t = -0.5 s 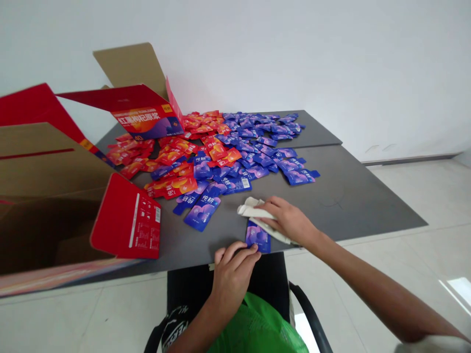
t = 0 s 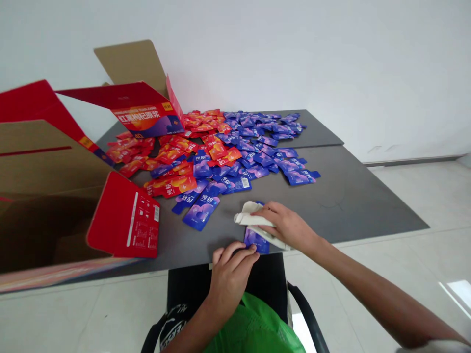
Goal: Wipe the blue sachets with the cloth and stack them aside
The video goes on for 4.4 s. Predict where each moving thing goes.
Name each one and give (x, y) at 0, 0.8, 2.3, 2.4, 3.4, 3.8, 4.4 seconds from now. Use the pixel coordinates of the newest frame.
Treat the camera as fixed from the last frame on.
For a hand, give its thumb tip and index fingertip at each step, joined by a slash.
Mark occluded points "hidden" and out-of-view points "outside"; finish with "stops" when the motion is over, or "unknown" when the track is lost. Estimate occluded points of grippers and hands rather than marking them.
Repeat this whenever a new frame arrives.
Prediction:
off-white cloth: (257, 222) (259, 198) (255, 222) (248, 243) (326, 218) (327, 218) (341, 237)
blue sachet: (257, 237) (257, 230) (257, 237) (258, 217) (262, 230) (251, 230) (310, 169)
left hand: (254, 258)/(261, 255) (254, 258)/(260, 256) (253, 257)/(260, 256) (253, 258)/(260, 257) (273, 220)/(263, 201) (270, 212)/(260, 213) (320, 151)/(314, 157)
right hand: (257, 226)/(251, 216) (261, 202)/(254, 193) (262, 224)/(252, 210) (257, 244)/(247, 231) (334, 211)/(327, 212) (337, 212)/(329, 211) (352, 231)/(340, 238)

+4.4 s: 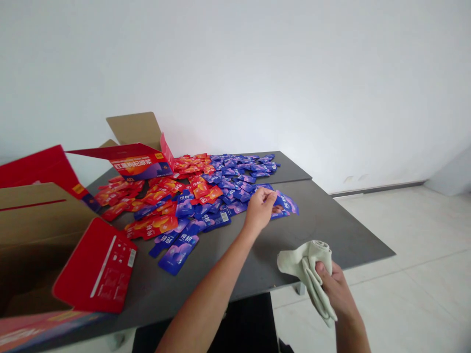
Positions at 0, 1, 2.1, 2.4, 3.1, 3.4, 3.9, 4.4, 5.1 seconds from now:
off-white cloth: (309, 271) hidden (306, 277) (304, 274) (296, 272) (294, 270) (289, 267) (258, 235) (212, 251)
blue sachet: (277, 204) (307, 213) stops
blue sachet: hidden hidden (266, 210) (233, 234) (228, 255) (228, 258) (226, 257) (214, 261) (215, 270)
left hand: (278, 190)/(275, 195) (297, 221)/(296, 223) (265, 206)/(262, 211) (226, 224)/(229, 222) (239, 293)/(240, 269) (235, 286)/(236, 273) (239, 283)/(240, 270) (217, 302)/(226, 291) (218, 304)/(225, 293)

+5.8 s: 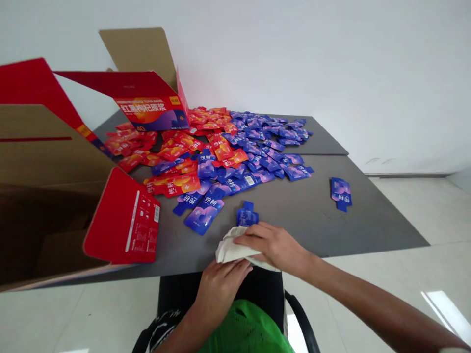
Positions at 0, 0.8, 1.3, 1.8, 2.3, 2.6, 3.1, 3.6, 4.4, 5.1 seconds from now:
off-white cloth: (237, 249) (243, 210) (243, 224) (239, 242) (232, 247) (246, 199) (242, 220) (237, 243) (298, 220) (310, 220)
blue sachet: (247, 220) (246, 231) (245, 234) (246, 217) (247, 218) (245, 228) (245, 234) (247, 218) (251, 229) (272, 215)
left hand: (249, 267)/(253, 262) (250, 266)/(254, 260) (250, 267)/(254, 261) (250, 266)/(253, 262) (249, 266)/(253, 261) (250, 266)/(253, 260) (249, 266)/(254, 261) (249, 265)/(252, 262) (258, 216)/(248, 199) (280, 230)/(286, 232)
right hand: (247, 247)/(237, 233) (245, 211)/(239, 201) (244, 226)/(237, 214) (243, 243)/(234, 230) (242, 245)/(232, 231) (246, 202)/(241, 192) (244, 221)/(237, 210) (243, 245)/(234, 232) (303, 213)/(300, 206) (318, 215)/(312, 216)

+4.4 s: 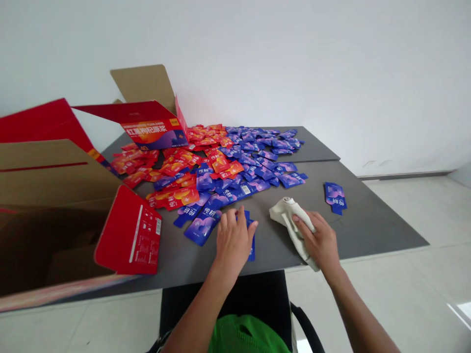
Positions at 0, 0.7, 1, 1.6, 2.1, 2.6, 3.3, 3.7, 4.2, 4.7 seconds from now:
off-white cloth: (293, 225) (304, 225) (302, 225) (257, 227) (255, 245) (249, 247) (255, 221) (247, 252) (253, 236) (260, 219)
blue sachet: (249, 236) (265, 221) (263, 234) (259, 240) (261, 223) (261, 221) (260, 236) (261, 224) (259, 231) (260, 236)
left hand: (254, 223)/(244, 208) (274, 235)/(279, 236) (264, 276)/(274, 264) (259, 273)/(269, 265) stops
right hand: (296, 218)/(294, 211) (311, 219)/(307, 220) (308, 218)/(304, 219) (261, 228)/(252, 219) (260, 245)/(250, 234) (259, 243)/(248, 232) (258, 225)/(251, 215) (258, 249)/(247, 235) (261, 236)/(251, 222) (263, 222)/(255, 209)

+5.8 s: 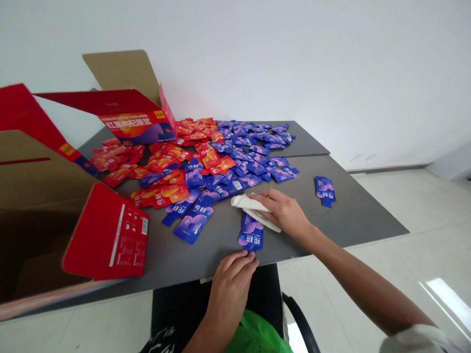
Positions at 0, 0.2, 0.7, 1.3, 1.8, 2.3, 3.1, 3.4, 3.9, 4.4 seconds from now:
off-white cloth: (252, 208) (240, 244) (238, 242) (237, 245) (251, 211) (252, 202) (306, 218) (306, 237) (325, 291) (321, 273)
blue sachet: (251, 231) (252, 218) (252, 217) (253, 217) (251, 232) (251, 229) (256, 221) (260, 211) (318, 198) (343, 196)
left hand: (253, 267)/(261, 260) (253, 267)/(261, 261) (253, 267)/(261, 261) (253, 267)/(260, 261) (253, 267)/(261, 261) (252, 267)/(260, 261) (264, 233)/(252, 219) (256, 219)/(254, 229) (315, 191)/(312, 202) (337, 191)/(329, 188)
right hand: (255, 211)/(247, 199) (248, 244)/(239, 230) (249, 239)/(239, 224) (248, 241)/(237, 228) (255, 213)/(247, 200) (254, 207)/(249, 196) (315, 209)/(308, 221) (314, 228)/(304, 236) (336, 296)/(303, 281) (333, 295)/(302, 280)

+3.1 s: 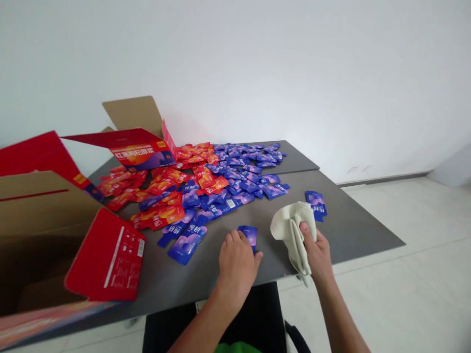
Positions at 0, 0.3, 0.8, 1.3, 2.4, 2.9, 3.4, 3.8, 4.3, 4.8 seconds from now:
off-white cloth: (294, 233) (295, 253) (314, 310) (311, 291) (309, 288) (309, 294) (309, 297) (310, 298) (311, 302) (280, 232)
blue sachet: (248, 238) (249, 228) (304, 213) (331, 211) stops
blue sachet: hidden hidden hidden hidden (247, 197) (248, 197) (244, 193) (252, 207) (247, 240) (244, 238)
left hand: (256, 251)/(244, 237) (246, 236)/(245, 247) (301, 206)/(300, 217) (326, 205)/(319, 203) (252, 203)/(244, 195) (251, 200)/(247, 194) (249, 195)/(247, 195) (248, 192)/(249, 199) (243, 232)/(238, 216) (252, 281)/(254, 269)
right hand: (300, 224)/(297, 236) (299, 243)/(294, 252) (323, 314)/(294, 301) (320, 314)/(294, 300) (323, 314)/(294, 301) (321, 312)/(294, 300) (323, 309)/(294, 297) (323, 311)/(295, 297) (316, 303)/(296, 296) (281, 227)/(279, 232)

